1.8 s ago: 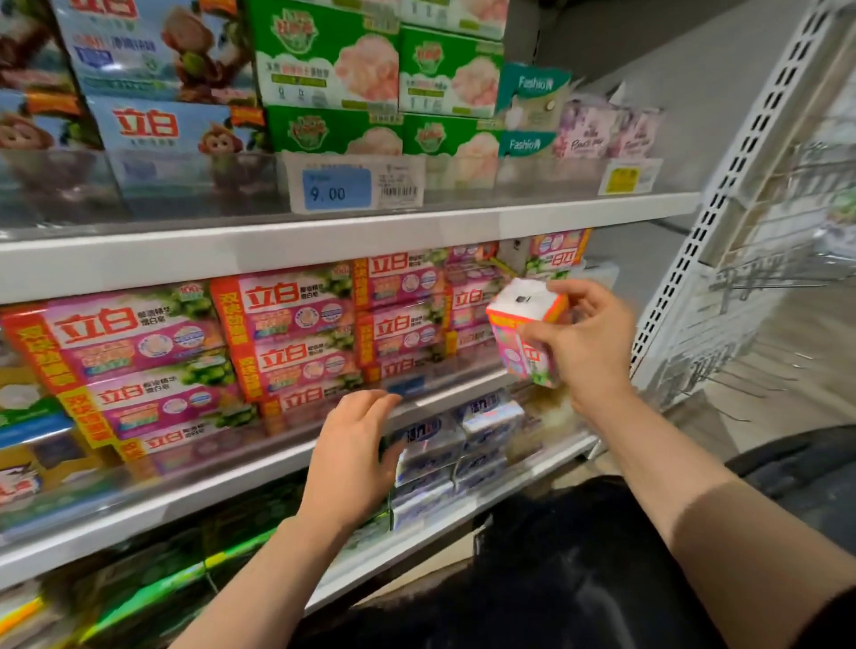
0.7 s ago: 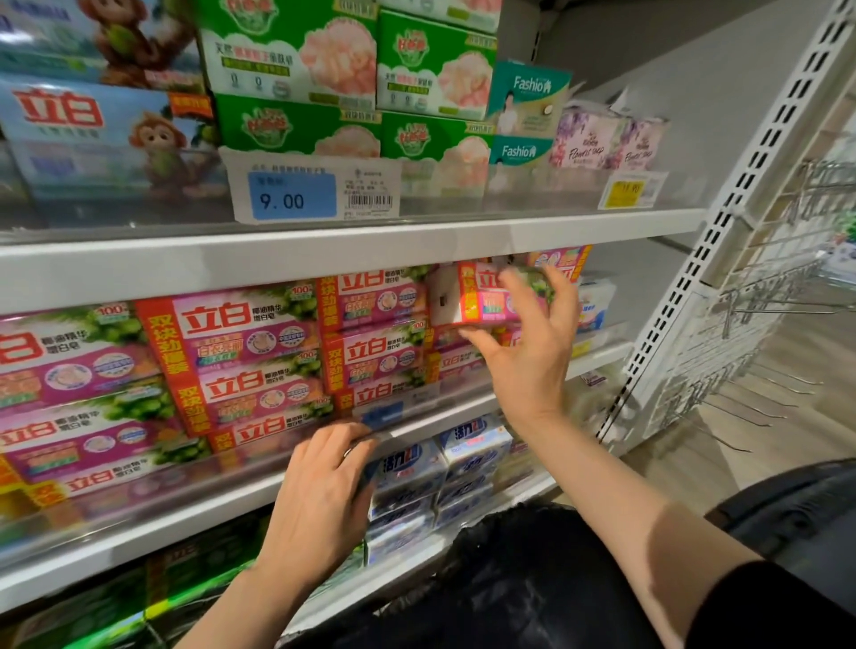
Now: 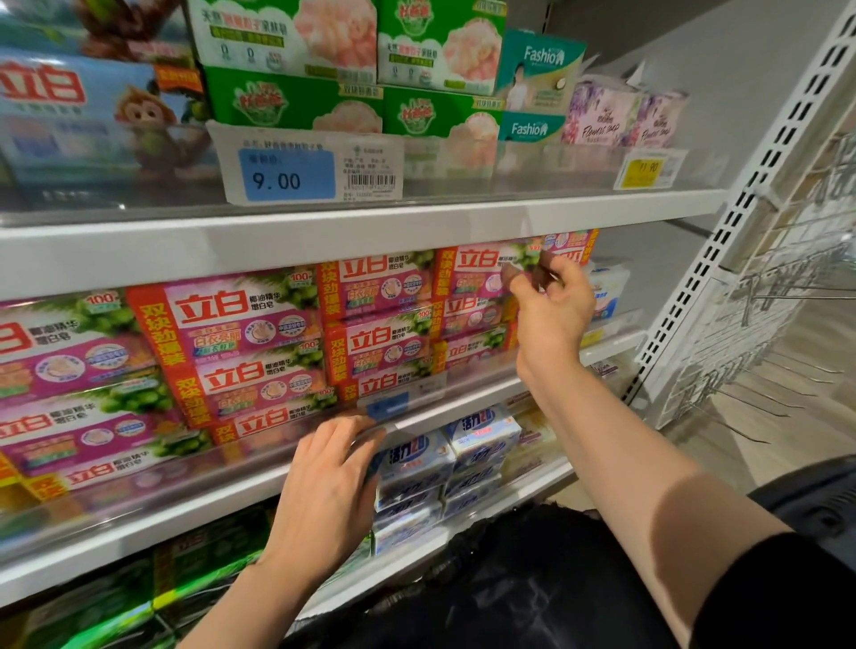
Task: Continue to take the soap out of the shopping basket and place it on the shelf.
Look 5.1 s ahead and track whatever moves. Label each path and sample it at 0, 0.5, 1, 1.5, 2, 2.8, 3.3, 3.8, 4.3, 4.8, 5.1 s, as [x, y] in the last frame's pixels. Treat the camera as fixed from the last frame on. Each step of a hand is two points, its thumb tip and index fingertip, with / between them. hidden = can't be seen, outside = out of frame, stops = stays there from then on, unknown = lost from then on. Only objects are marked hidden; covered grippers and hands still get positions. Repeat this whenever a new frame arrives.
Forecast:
yellow soap pack: hidden hidden hidden outside outside outside outside outside outside [276, 452] outside
left hand: [371, 490]/[381, 439] [371, 492]/[380, 437] [385, 489]/[395, 435] [712, 436]/[711, 389] outside outside/[838, 623] outside/[829, 581] outside outside unknown
right hand: [505, 274]/[534, 253] [486, 279]/[510, 267] [509, 288]/[554, 257] outside outside outside outside outside outside outside/[353, 267] unknown

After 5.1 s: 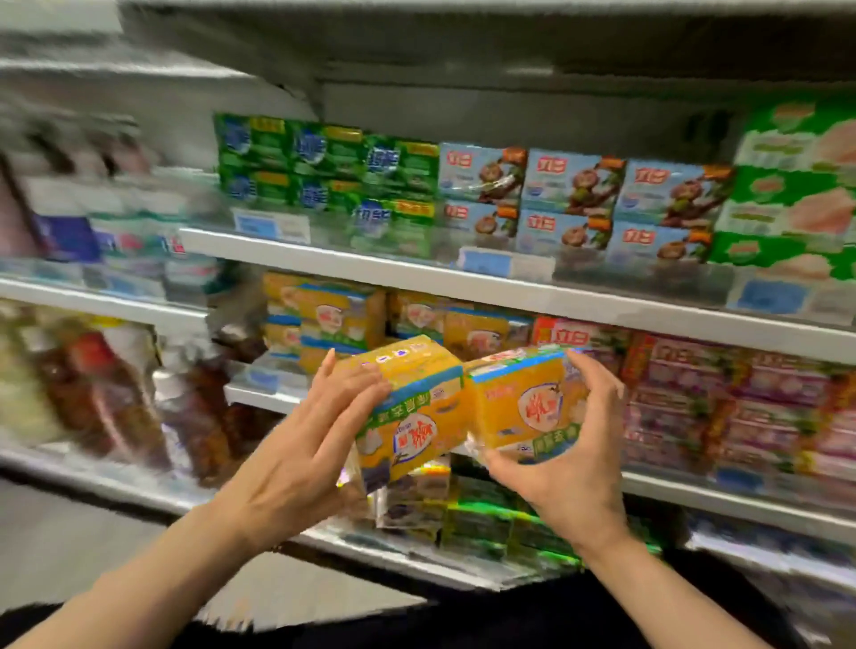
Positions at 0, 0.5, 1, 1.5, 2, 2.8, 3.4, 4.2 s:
yellow soap pack: [405, 408] [294, 382] [203, 368] [241, 366] [248, 369] [258, 382] [258, 379] [229, 343]
yellow soap pack: [526, 404] [401, 381] [283, 411] [364, 342] [393, 325] [412, 334] stops
left hand: [399, 454]/[389, 377] [290, 443]/[267, 350] [216, 379]/[158, 338] [248, 376]/[206, 338] [263, 379]/[211, 341] [273, 392]/[224, 355] [239, 366]/[242, 378] [192, 314]/[205, 346]
right hand: [485, 448]/[564, 350] [372, 420]/[440, 338] [258, 458]/[319, 367] [332, 369]/[395, 317] [358, 337]/[418, 301] [388, 394]/[400, 354] [433, 437]/[450, 403] [400, 430]/[411, 385]

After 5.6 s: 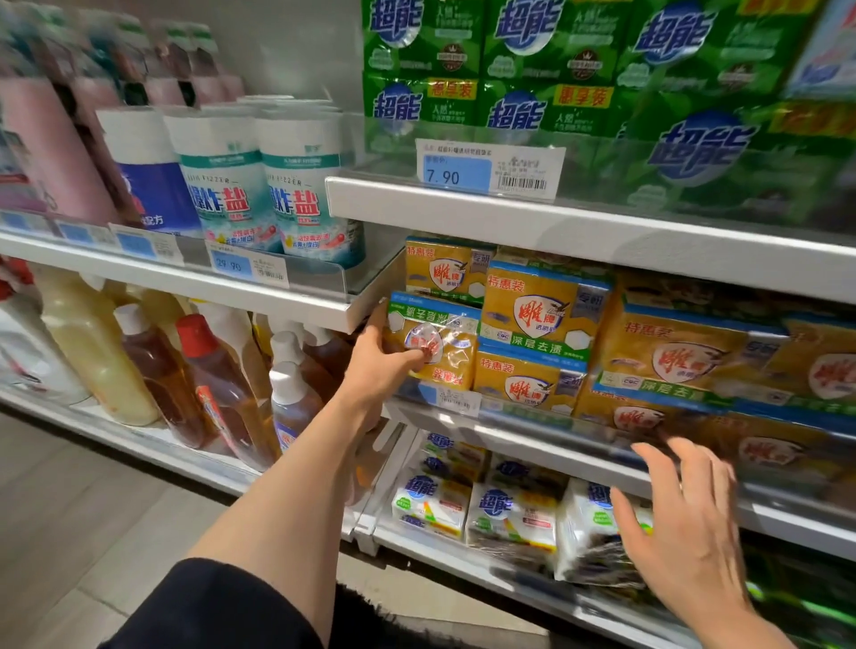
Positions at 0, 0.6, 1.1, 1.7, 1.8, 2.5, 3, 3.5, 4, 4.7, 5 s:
left hand: [425, 355]/[404, 327] [461, 386]/[439, 293] [479, 367]/[432, 296] [527, 416]/[479, 357] [643, 453]/[597, 379] unknown
right hand: [621, 508]/[643, 455] [620, 509]/[645, 451] [616, 507]/[643, 449] [683, 539]/[698, 452] [777, 567]/[800, 477] unknown

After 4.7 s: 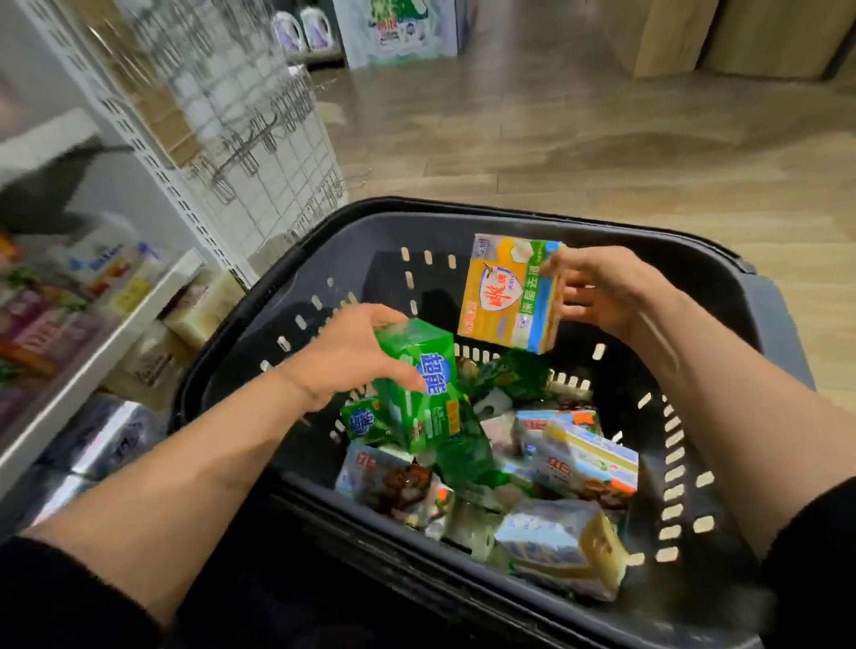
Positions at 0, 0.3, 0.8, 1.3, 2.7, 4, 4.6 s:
yellow soap pack: [511, 293] [290, 334] hidden hidden hidden hidden hidden
green soap pack: [421, 381] [20, 421] hidden hidden hidden hidden hidden
left hand: [429, 394]/[416, 335] [53, 430]/[67, 347] unknown
right hand: [539, 278]/[534, 268] [310, 302]/[311, 275] unknown

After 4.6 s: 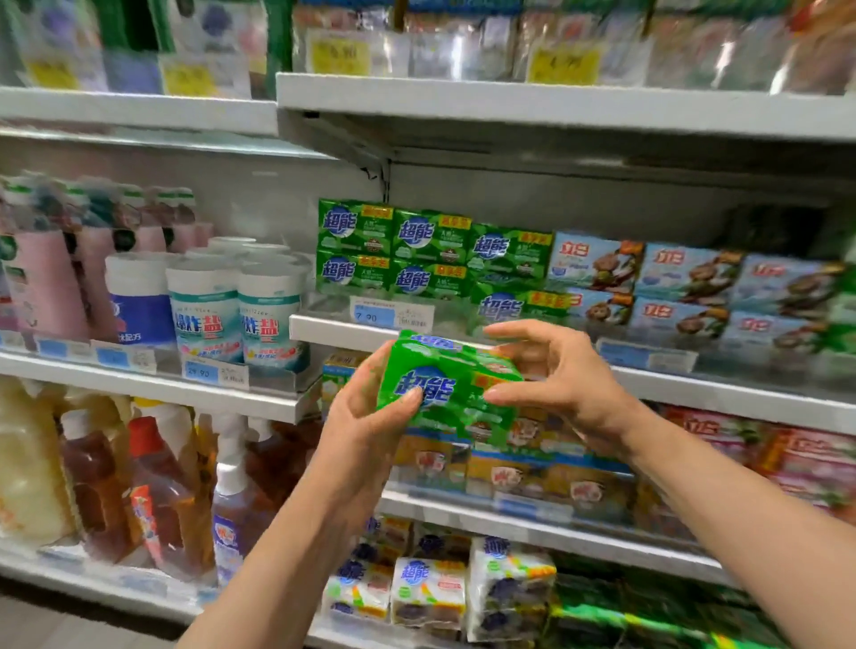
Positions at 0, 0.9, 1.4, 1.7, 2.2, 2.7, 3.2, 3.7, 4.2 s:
green soap pack: [451, 391] [539, 246] [527, 262] stops
left hand: [429, 395]/[421, 350] [483, 370]/[462, 285] [481, 375]/[464, 289] [476, 379]/[464, 290] [553, 402]/[549, 330] outside unknown
right hand: [482, 402]/[481, 337] [555, 261]/[577, 216] [550, 255]/[545, 235] [551, 253]/[546, 231] [721, 360]/[717, 323] unknown

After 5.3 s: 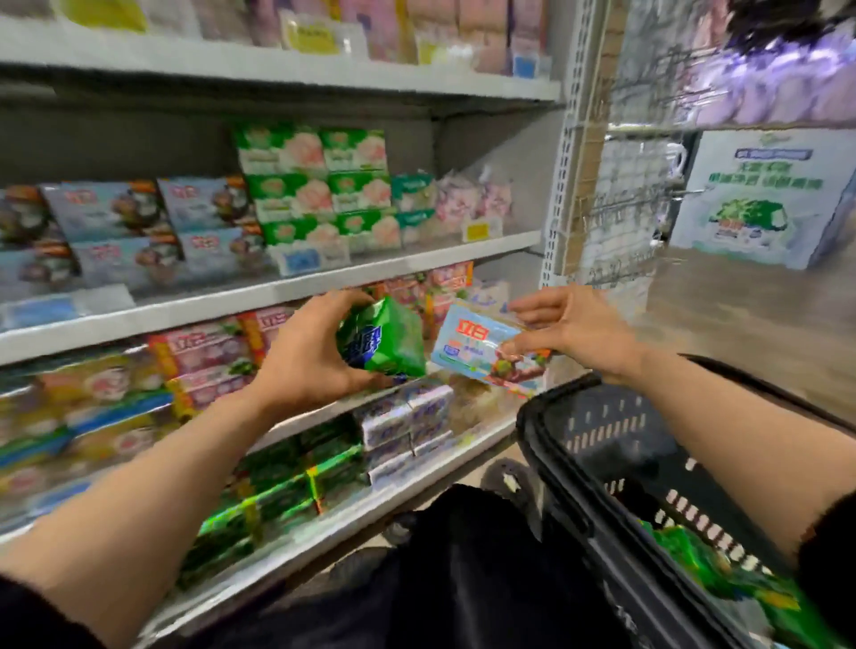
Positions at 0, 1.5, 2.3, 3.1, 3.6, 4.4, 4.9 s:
green soap pack: [383, 337] outside outside outside outside hidden hidden
light blue soap pack: [491, 348] [26, 286] outside [4, 293] [4, 293] [4, 293] hidden
left hand: [396, 376]/[373, 312] outside outside outside outside [468, 348]/[468, 309] [766, 570]/[781, 518]
right hand: [507, 357]/[507, 316] [27, 285]/[16, 261] outside outside/[0, 308] outside [513, 320]/[516, 282] outside

